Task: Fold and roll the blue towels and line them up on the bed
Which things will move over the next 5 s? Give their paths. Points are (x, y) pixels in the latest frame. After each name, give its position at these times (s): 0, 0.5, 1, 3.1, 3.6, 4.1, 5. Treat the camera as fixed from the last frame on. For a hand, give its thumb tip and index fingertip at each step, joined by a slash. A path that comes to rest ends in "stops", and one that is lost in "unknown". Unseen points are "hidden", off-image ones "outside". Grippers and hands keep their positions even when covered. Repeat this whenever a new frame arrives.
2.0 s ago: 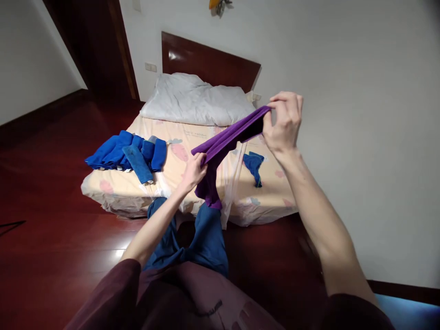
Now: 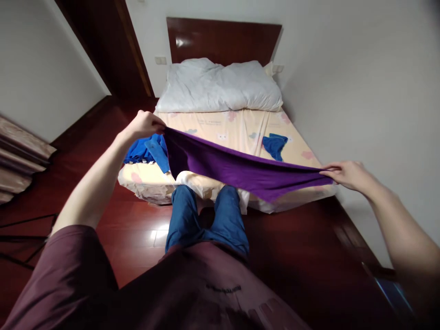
purple towel: (237, 170) (230, 166) (238, 124) (230, 164) (228, 173) (230, 163) (227, 161)
left hand: (161, 129)/(166, 129) (172, 130)/(172, 129) (165, 102)/(167, 98) (197, 145)/(188, 144) (193, 141)/(185, 140) unknown
right hand: (318, 173)/(320, 173) (311, 155)/(309, 154) (327, 128)/(324, 119) (265, 153)/(268, 151) unknown

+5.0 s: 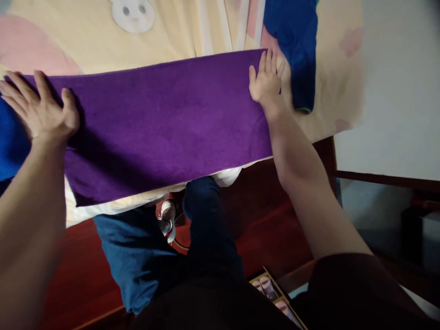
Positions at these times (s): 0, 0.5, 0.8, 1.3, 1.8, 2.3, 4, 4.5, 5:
purple towel: (172, 126) (172, 121) (172, 125) (174, 129) (176, 126) (174, 128) (176, 141) stops
left hand: (73, 94)/(39, 70) (156, 156)/(146, 134) (100, 169)/(89, 156) (122, 168)/(97, 145) (104, 178)/(79, 164) (100, 181)/(73, 167) (177, 253)/(182, 243) (176, 256)/(181, 246) (178, 253)/(183, 242)
right hand: (249, 59)/(256, 48) (172, 150)/(168, 125) (239, 121)/(244, 103) (238, 123)/(250, 98) (257, 136)/(262, 120) (261, 131)/(271, 114) (203, 192)/(195, 189) (191, 187)/(189, 188) (194, 180)/(189, 175)

